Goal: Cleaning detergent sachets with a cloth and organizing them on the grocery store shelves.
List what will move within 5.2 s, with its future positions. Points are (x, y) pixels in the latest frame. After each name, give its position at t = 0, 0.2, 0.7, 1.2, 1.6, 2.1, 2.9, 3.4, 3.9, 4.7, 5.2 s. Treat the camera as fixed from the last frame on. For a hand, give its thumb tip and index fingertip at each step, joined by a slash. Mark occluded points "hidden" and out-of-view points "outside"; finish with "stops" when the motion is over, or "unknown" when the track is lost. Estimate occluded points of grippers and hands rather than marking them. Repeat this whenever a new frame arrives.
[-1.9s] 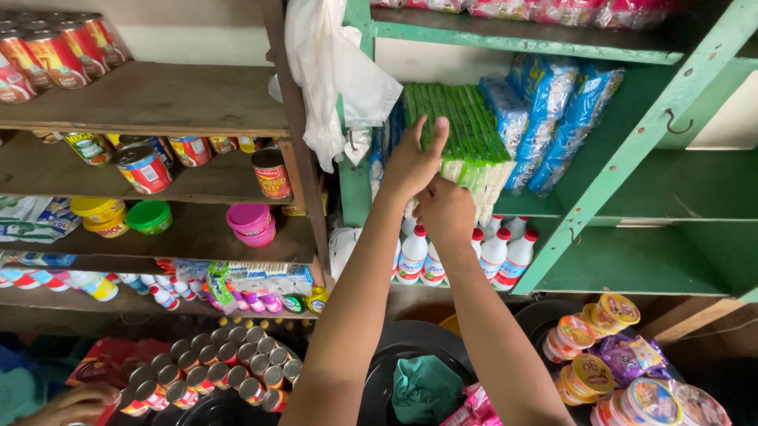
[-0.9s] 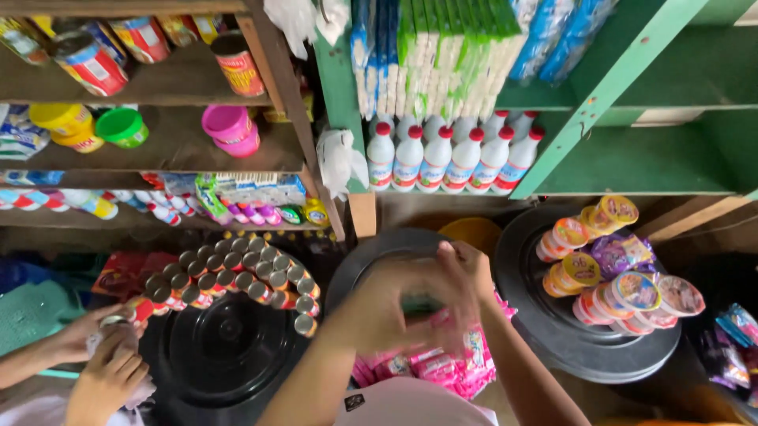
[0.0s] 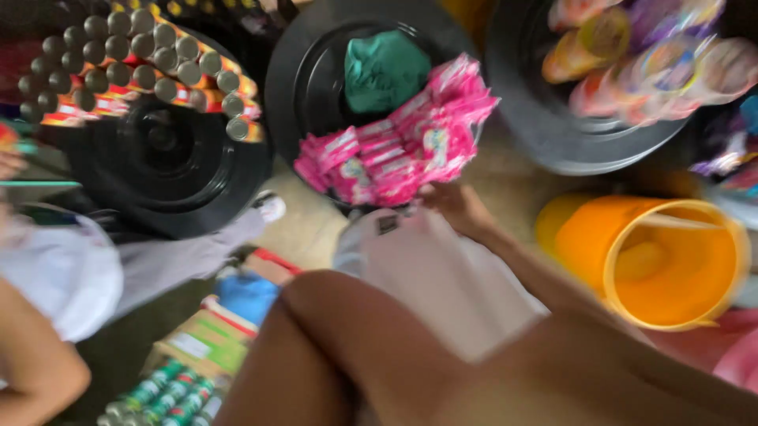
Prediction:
left hand: (352, 244)/(363, 227) (373, 275)/(385, 255) (449, 378)/(474, 338) unknown
right hand: (439, 193)/(423, 202) (438, 206)/(425, 206) (426, 186)/(418, 178) (381, 178)/(375, 170) (373, 165)/(369, 157) outside unknown

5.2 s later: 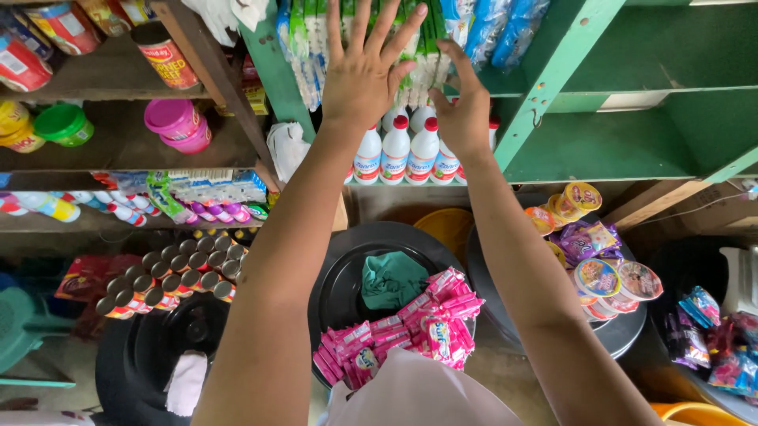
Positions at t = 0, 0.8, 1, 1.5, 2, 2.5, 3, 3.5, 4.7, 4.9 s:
long green detergent pack: (441, 30) (439, 27) (438, 16) (443, 47) (459, 104) (487, 135) (460, 92) (453, 93) (512, 143) (489, 144)
left hand: (412, 56)/(418, 8) (417, 54)/(422, 7) (418, 57)/(425, 3) (419, 58)/(425, 3) (460, 77)/(446, 63) (472, 110)/(475, 96) (435, 80)/(439, 59) (416, 76)/(425, 63) (490, 125)/(499, 104) (456, 79)/(469, 54)
right hand: (431, 92)/(439, 41) (438, 64)/(448, 35) (442, 54)/(450, 29) (447, 114)/(458, 90) (468, 180)/(479, 162) (490, 222)/(499, 205) (489, 196)/(495, 182) (506, 151)/(511, 123) (519, 132)/(499, 124) (493, 131)/(474, 122)

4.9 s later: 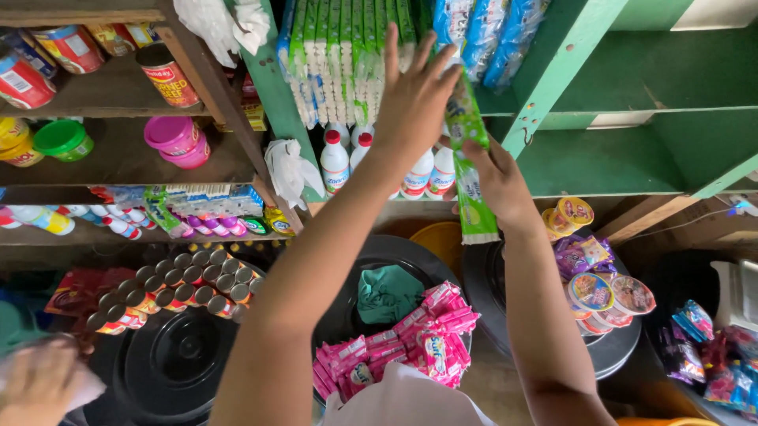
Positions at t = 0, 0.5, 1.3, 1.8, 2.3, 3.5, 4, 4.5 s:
long green detergent pack: (469, 156) (456, 109) (444, 110) (438, 105) (435, 70) hidden hidden hidden
left hand: (439, 98)/(450, 76) (418, 90)/(425, 70) (428, 43)/(432, 33) (424, 47)/(420, 57) (423, 51)/(424, 43) (432, 46)/(437, 37) (428, 65)/(432, 57) (384, 279)/(394, 270)
right hand: (472, 144)/(456, 137) (444, 107)/(442, 91) (432, 138)/(447, 102) (440, 111)/(438, 95) (442, 71)/(440, 82) (467, 103)/(462, 99) (479, 329)/(479, 320) (465, 328)/(462, 315)

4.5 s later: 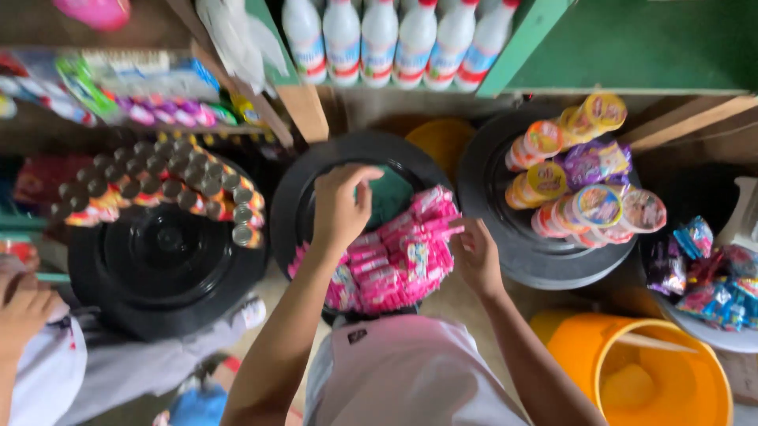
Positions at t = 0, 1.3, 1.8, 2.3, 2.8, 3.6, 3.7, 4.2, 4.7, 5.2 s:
teal cleaning cloth: (390, 195) (390, 195) (390, 195) (390, 195) (390, 195) (390, 195) (390, 195) (387, 184) (414, 202) (467, 237)
small bunch of pink detergent sachets: hidden (337, 245) (340, 243) (342, 246) (331, 239) (331, 241) (331, 243) (331, 236) (335, 217) (331, 195)
left hand: (364, 184)/(377, 174) (343, 262)/(338, 229) (339, 257)/(340, 226) (347, 257)/(339, 234) (341, 244)/(329, 235) (317, 235)/(327, 232) (315, 230)/(324, 227) (325, 226)/(322, 222) (345, 225)/(328, 205) (343, 209)/(333, 200)
right hand: (453, 238)/(452, 225) (398, 258)/(416, 222) (397, 260)/(414, 223) (407, 258)/(422, 226) (418, 256)/(411, 222) (415, 249)/(403, 220) (407, 241)/(402, 211) (372, 216)/(360, 203) (442, 187)/(427, 184) (489, 225)/(474, 212)

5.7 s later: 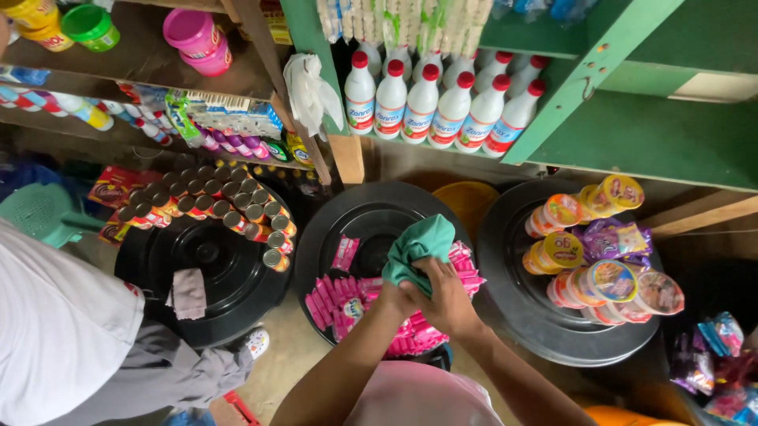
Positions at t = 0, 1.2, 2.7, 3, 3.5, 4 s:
teal cleaning cloth: (418, 250) (446, 221) (458, 220) (462, 236) (480, 219) (448, 204)
small bunch of pink detergent sachets: hidden hidden hidden (446, 204) (453, 239) (430, 232)
left hand: (409, 246)/(427, 239) (425, 223)/(448, 212) (427, 212)/(453, 203) (440, 214)/(450, 197) (452, 210)/(476, 206) (426, 211)/(451, 206)
right hand: (405, 286)/(416, 265) (442, 221)/(453, 193) (454, 222)/(471, 189) (458, 254)/(472, 208) (473, 246)/(483, 198) (438, 222)/(443, 184)

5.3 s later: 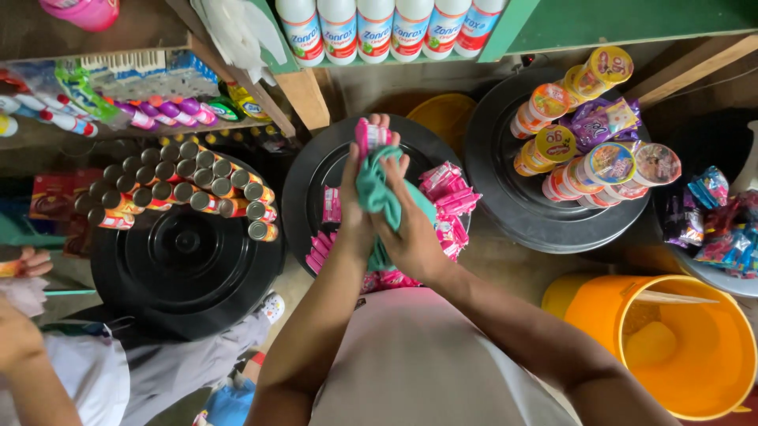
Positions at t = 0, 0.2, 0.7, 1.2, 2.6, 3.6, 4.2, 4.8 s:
teal cleaning cloth: (386, 195) (410, 215) (597, 148) outside outside (545, 11) (510, 24) (574, 37)
small bunch of pink detergent sachets: (373, 138) (348, 151) (438, 143) outside outside hidden outside outside
left hand: (350, 143)/(375, 119) (327, 142)/(348, 119) (459, 129)/(447, 111) outside outside outside outside outside
right hand: (381, 205)/(395, 152) (404, 218)/(395, 193) (644, 117)/(609, 102) outside outside outside outside (581, 12)/outside

